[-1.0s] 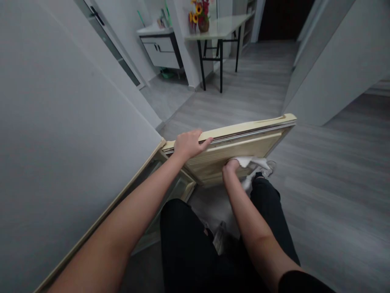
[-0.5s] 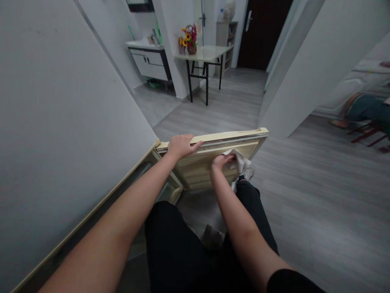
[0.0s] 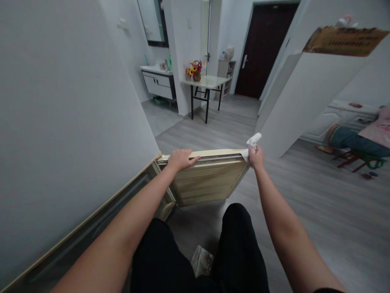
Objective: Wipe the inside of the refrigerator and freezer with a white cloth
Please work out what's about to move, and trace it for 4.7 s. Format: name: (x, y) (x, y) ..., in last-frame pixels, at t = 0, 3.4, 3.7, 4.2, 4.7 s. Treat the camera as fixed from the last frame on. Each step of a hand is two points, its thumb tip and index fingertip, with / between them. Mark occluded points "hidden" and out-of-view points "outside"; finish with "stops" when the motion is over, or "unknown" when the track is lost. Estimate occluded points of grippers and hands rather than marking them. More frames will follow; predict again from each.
white cloth: (252, 144) (226, 267) (224, 248) outside outside
lower freezer door: (206, 175) (194, 223) (196, 220) (181, 223) (145, 259)
small camouflage folding stool: (202, 261) outside outside stops
left hand: (200, 157)/(190, 157) outside/(207, 292) outside outside outside
right hand: (251, 148)/(250, 148) outside/(224, 266) (225, 292)/(218, 259) outside (222, 278)/(219, 291)

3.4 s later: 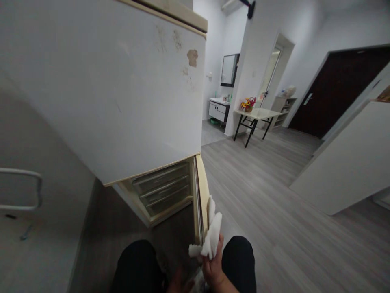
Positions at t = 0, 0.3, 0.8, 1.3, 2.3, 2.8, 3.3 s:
white cloth: (210, 234) (215, 232) (194, 267) (193, 256) (210, 255) (212, 256) (208, 255)
lower freezer door: (202, 203) (204, 207) (194, 204) (169, 207) (163, 194) stops
small camouflage folding stool: (196, 282) outside stops
left hand: (197, 276)/(192, 261) (189, 275)/(186, 260) (189, 287)/(183, 270) (136, 236)/(131, 236) (131, 188)/(122, 188) (131, 256)/(129, 254) (124, 267)/(126, 260)
right hand: (204, 253)/(210, 234) (204, 255)/(209, 237) (192, 261)/(191, 260) (206, 244)/(200, 253) (218, 239)/(207, 248) (218, 241)/(210, 251) (214, 241)/(207, 249)

